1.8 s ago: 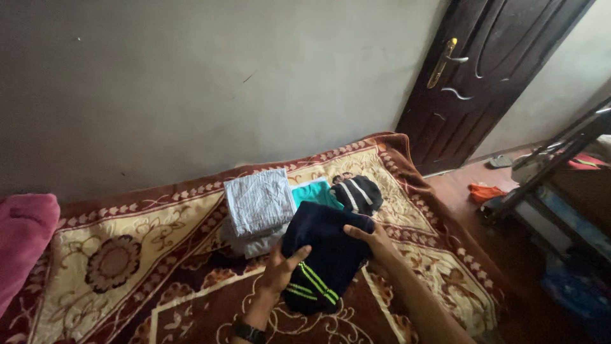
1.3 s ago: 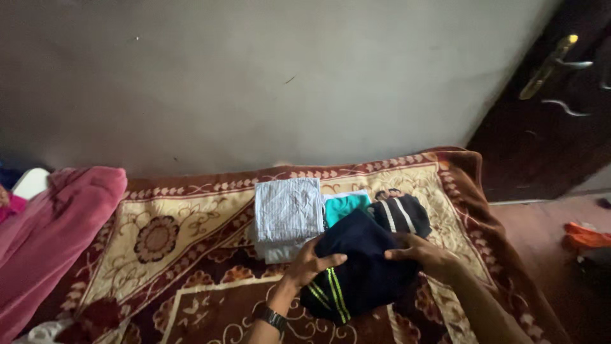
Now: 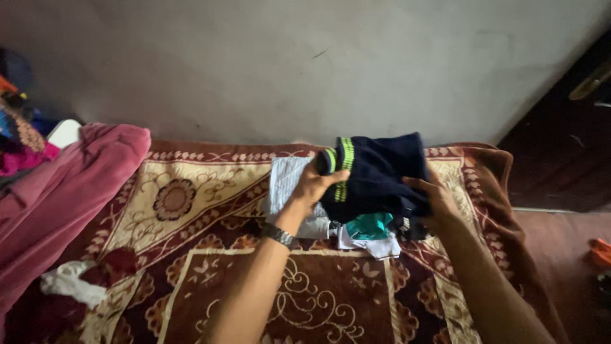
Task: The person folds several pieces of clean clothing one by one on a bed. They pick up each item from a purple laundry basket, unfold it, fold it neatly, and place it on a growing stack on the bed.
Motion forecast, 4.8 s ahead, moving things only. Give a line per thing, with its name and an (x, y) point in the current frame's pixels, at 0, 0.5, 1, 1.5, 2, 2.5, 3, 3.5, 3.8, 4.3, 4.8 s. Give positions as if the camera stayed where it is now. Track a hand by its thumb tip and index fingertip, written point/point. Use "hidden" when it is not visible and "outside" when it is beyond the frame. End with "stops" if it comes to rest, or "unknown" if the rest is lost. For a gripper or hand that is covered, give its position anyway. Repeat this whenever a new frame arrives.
navy garment with neon stripes: (374, 177) (418, 206) (424, 224) (421, 207) (406, 205) stops
left hand: (348, 175)/(344, 160) (395, 199)/(389, 186) (411, 213)/(402, 202) (407, 197)/(390, 186) (404, 214)/(392, 200) (452, 269)/(444, 241) outside outside outside outside outside
right hand: (407, 181)/(409, 163) (449, 210)/(458, 177) (452, 217)/(456, 192) (451, 199)/(461, 181) (475, 216)/(484, 202) (527, 313)/(542, 291) outside unknown

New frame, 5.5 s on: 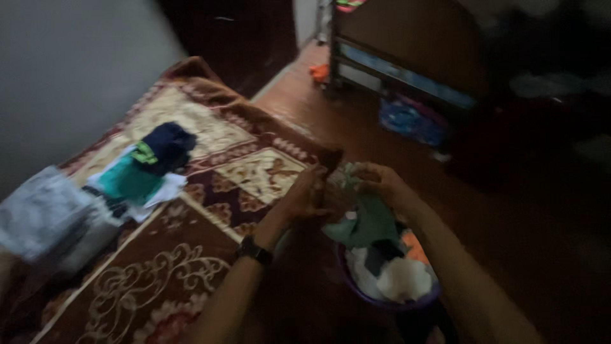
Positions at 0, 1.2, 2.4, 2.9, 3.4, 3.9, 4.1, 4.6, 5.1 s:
small green long-sleeved shirt: (368, 218) (17, 229) (105, 265) (116, 261) (134, 267) (142, 265) (136, 263) (130, 266) (159, 267)
left hand: (329, 210)/(327, 170) outside (58, 299)/(55, 300) (118, 286)/(112, 295) (119, 304)/(123, 308) (82, 318)/(92, 317) (76, 320)/(83, 322) (95, 284)/(94, 279) (119, 282)/(118, 302)
right hand: (356, 185)/(350, 175) (9, 184)/(25, 173) (138, 232)/(136, 231) (131, 259)/(133, 258) (165, 238)/(168, 236) (166, 209)/(171, 205) (154, 201)/(157, 195) (117, 253)/(119, 245) (140, 259)/(150, 259)

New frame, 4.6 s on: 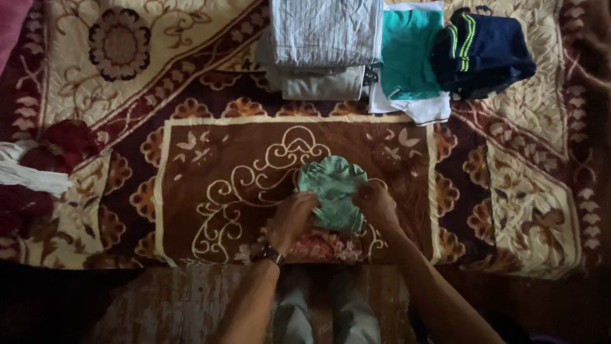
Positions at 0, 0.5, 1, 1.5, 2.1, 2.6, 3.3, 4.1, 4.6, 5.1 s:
small green long-sleeved shirt: (331, 194) (332, 196) (331, 214) (286, 141) (242, 90) stops
left hand: (310, 206)/(313, 197) (313, 201)/(290, 201) (306, 212)/(308, 215) (241, 162)/(245, 146) (223, 136)/(210, 122) (439, 245)/(437, 224) outside outside outside outside
right hand: (350, 197)/(354, 182) (349, 207)/(349, 208) (363, 219)/(358, 212) (309, 140)/(305, 119) (311, 133)/(321, 105) outside/(590, 324) outside outside outside outside

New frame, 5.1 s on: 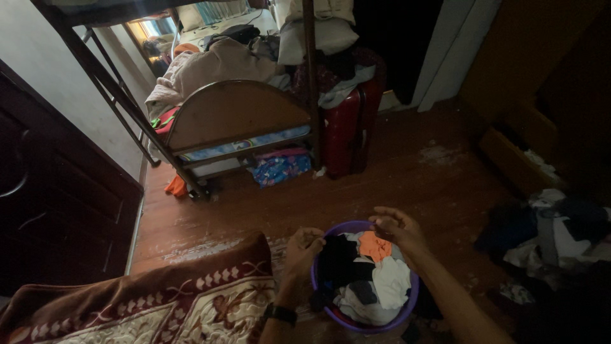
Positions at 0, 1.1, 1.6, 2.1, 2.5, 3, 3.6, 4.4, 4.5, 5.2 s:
cream baby bodysuit: (390, 281) (390, 281) (390, 281) (386, 271) (376, 254) (339, 198) outside outside outside outside
left hand: (321, 239)/(321, 233) (339, 245)/(337, 242) (341, 255)/(339, 251) (344, 253)/(343, 248) (353, 246)/(351, 241) (322, 210)/(322, 208) outside outside outside outside
right hand: (378, 220)/(379, 209) (386, 229)/(383, 224) (384, 269)/(380, 266) (382, 284)/(384, 284) (377, 254)/(379, 243) (337, 230)/(328, 216) (211, 335)/(202, 323) outside outside outside

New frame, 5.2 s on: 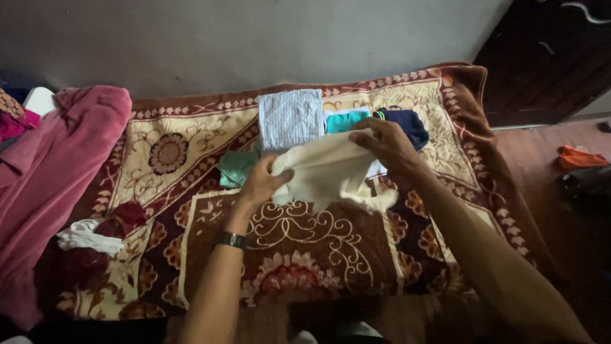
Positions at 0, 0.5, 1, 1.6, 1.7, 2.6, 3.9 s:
cream baby bodysuit: (327, 172) (322, 171) (286, 157) (307, 238) (307, 235) (312, 230) (311, 215)
left hand: (296, 174)/(287, 164) (262, 159)/(262, 148) (253, 124)/(260, 129) (296, 266)/(297, 262) (296, 255)/(300, 252) (300, 266)/(291, 264) (284, 225)/(285, 218)
right hand: (351, 137)/(352, 134) (350, 150)/(356, 141) (333, 163)/(340, 148) (338, 275)/(337, 266) (337, 264)/(336, 257) (337, 268)/(339, 260) (344, 224)/(338, 211)

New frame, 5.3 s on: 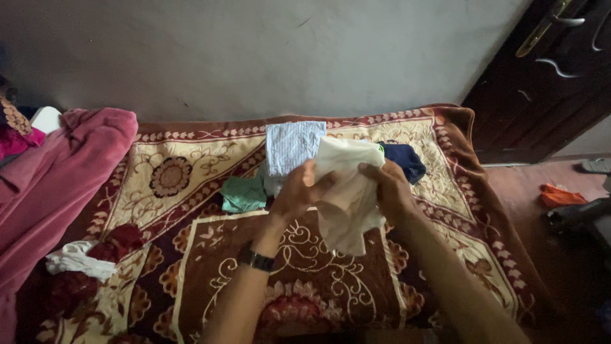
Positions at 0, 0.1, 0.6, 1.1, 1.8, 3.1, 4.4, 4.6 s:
cream baby bodysuit: (348, 191) (347, 194) (312, 180) (314, 196) (238, 188) (239, 211) hidden hidden
left hand: (335, 179)/(335, 162) (339, 174)/(342, 169) (292, 164)/(298, 160) (293, 197)/(287, 189) (235, 202)/(235, 199) (353, 261)/(357, 251) outside outside
right hand: (361, 164)/(352, 164) (363, 159)/(354, 157) (365, 205)/(342, 220) (334, 205)/(322, 202) (261, 184)/(270, 180) (407, 282)/(409, 270) outside outside

